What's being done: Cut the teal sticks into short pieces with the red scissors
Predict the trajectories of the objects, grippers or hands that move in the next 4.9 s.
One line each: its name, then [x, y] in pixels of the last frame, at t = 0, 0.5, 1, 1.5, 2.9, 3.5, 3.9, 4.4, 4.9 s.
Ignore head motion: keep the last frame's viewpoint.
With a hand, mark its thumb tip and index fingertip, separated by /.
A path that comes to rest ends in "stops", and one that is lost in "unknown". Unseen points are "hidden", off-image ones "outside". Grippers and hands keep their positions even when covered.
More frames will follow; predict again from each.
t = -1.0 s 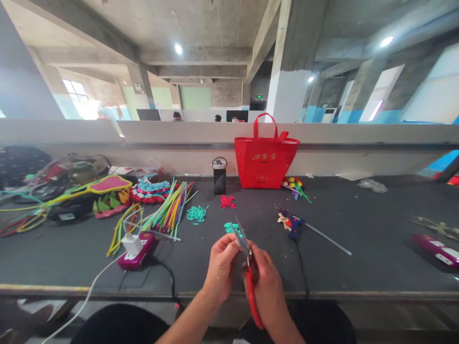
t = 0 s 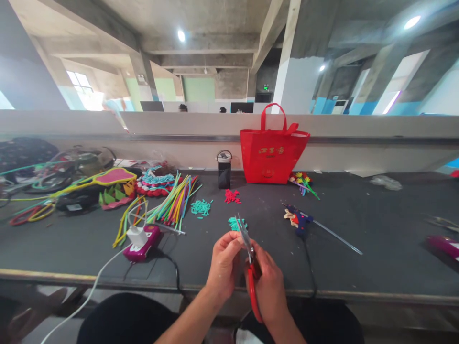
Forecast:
red and yellow scissors: [250, 258] [261, 248] [263, 243] [260, 242] [251, 258] [252, 259] [259, 253] [262, 242] [262, 241]
left hand: [244, 239]/[244, 245] [239, 238]/[239, 240] [242, 243]/[245, 245] [242, 240]/[241, 241] [238, 238]/[238, 240] [240, 239]/[239, 241] [236, 237]/[235, 239] [243, 242]/[242, 245] [244, 243]/[246, 241]
right hand: [253, 263]/[248, 240] [247, 250]/[249, 236] [248, 245]/[252, 228] [248, 245]/[246, 235] [254, 263]/[247, 246] [255, 262]/[248, 246] [251, 253]/[250, 244] [249, 243]/[249, 230] [250, 241]/[249, 228]

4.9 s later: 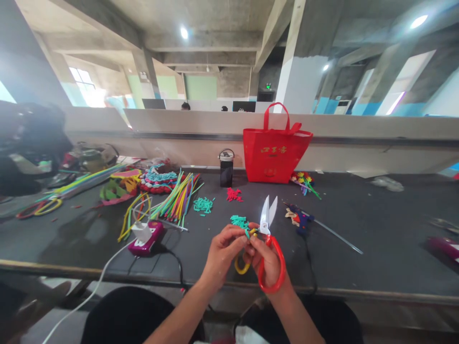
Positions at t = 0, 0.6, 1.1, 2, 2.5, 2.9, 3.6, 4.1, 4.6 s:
red and yellow scissors: [264, 238] [257, 251] [254, 255] [253, 255] [256, 255] [262, 250] [259, 238] [254, 248] [253, 250]
short teal stick: [247, 234] [239, 232] [235, 232] [235, 231] [237, 231] [238, 231] [242, 235] [235, 228] [228, 228]
left hand: [247, 239]/[249, 237] [239, 232]/[238, 234] [242, 236]/[241, 239] [243, 235]/[240, 238] [245, 236]/[242, 240] [240, 234]/[239, 235] [243, 239]/[243, 239] [236, 232]/[237, 234] [230, 233]/[230, 232]
right hand: [252, 237]/[252, 225] [251, 250]/[250, 234] [258, 260]/[248, 240] [257, 260]/[248, 243] [260, 260]/[251, 243] [252, 248]/[251, 239] [245, 239]/[246, 228] [249, 248]/[250, 231] [253, 264]/[256, 244]

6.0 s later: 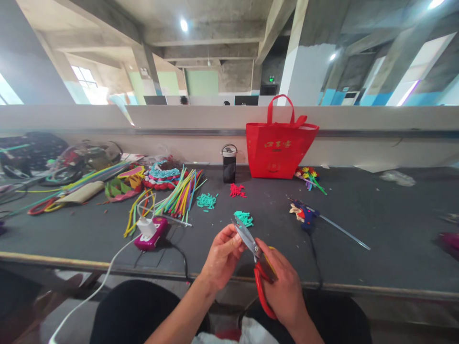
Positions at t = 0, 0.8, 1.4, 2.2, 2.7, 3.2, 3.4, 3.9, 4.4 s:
red and yellow scissors: [257, 259] [257, 258] [258, 256] [258, 259] [268, 253] [264, 246] [271, 244] [281, 237] [289, 234]
short teal stick: [240, 234] [239, 233] [241, 233] [242, 233] [236, 226] [235, 219] [220, 207] [204, 203] hidden
left hand: [243, 236]/[242, 233] [244, 235]/[244, 240] [245, 235]/[244, 239] [245, 235]/[244, 240] [235, 229]/[234, 233] [234, 221]/[232, 223] [219, 211]/[217, 210] [207, 203]/[203, 201] [211, 201]/[209, 202]
right hand: [263, 268]/[255, 241] [261, 267]/[256, 241] [263, 266]/[256, 243] [262, 267]/[255, 246] [262, 257]/[264, 241] [260, 251]/[263, 235] [262, 248]/[265, 234] [272, 244]/[272, 233] [278, 237]/[277, 231]

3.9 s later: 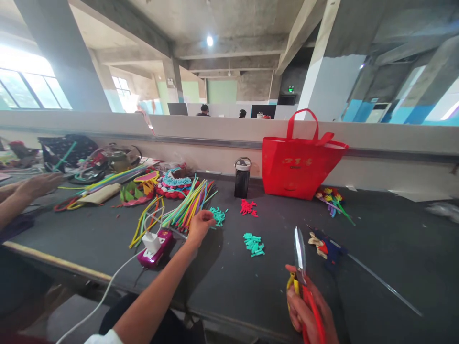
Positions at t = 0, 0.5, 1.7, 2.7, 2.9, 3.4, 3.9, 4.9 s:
red and yellow scissors: [301, 279] [310, 276] hidden [260, 283] [260, 284] [261, 282] [265, 283] [278, 260]
short teal stick: hidden [218, 218] [252, 237] [251, 255] [250, 254] [251, 255] [251, 250] [261, 269]
left hand: [216, 220]/[213, 217] [221, 218]/[219, 219] [254, 239]/[255, 243] [253, 255]/[251, 260] [252, 256]/[251, 260] [254, 256]/[253, 261] [252, 254]/[252, 257] [263, 272]/[262, 268]
right hand: [289, 287]/[288, 269] [297, 279]/[294, 267] unknown

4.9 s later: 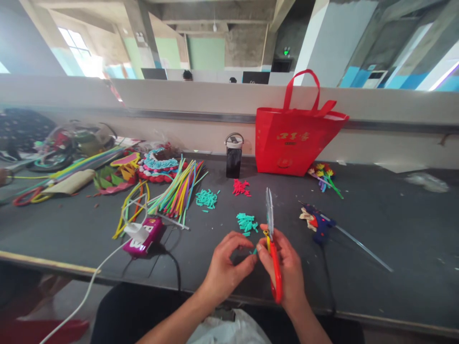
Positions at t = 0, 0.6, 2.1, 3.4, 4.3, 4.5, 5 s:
red and yellow scissors: [272, 242] [256, 263] [255, 265] [271, 240] [263, 251] [252, 264] [252, 264]
short teal stick: [255, 252] [241, 235] [243, 240] [250, 250] [242, 238] [239, 239] [242, 243]
left hand: [257, 256]/[257, 252] [241, 239]/[242, 243] [245, 243]/[245, 247] [251, 255]/[250, 260] [243, 244]/[243, 248] [240, 244]/[239, 248] [242, 244]/[242, 252]
right hand: [259, 247]/[263, 230] [250, 264]/[255, 244] [250, 266]/[253, 248] [256, 245]/[256, 229] [252, 253]/[256, 234] [250, 267]/[251, 245] [250, 267]/[251, 248]

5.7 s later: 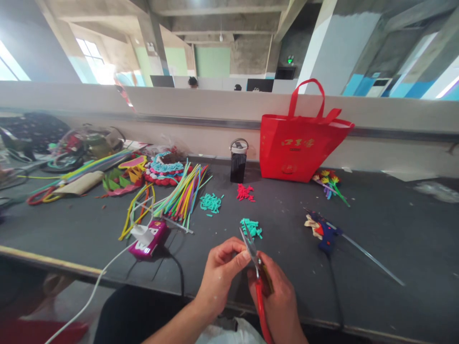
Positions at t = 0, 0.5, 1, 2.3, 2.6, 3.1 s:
red and yellow scissors: [257, 270] [274, 267] [278, 268] [279, 262] [283, 251] [268, 237]
short teal stick: [248, 249] [237, 231] [210, 203] hidden hidden hidden
short teal stick: hidden hidden hidden [245, 220] [245, 226] [254, 238]
left hand: [250, 253]/[250, 260] [236, 234]/[237, 241] [210, 207]/[210, 212] [241, 232]/[245, 230] [245, 231]/[247, 230] [253, 246]/[255, 230]
right hand: [257, 273]/[257, 255] [264, 265]/[266, 253] [266, 268]/[269, 257] [267, 264]/[269, 255] [269, 254]/[270, 246] [258, 238]/[265, 226]

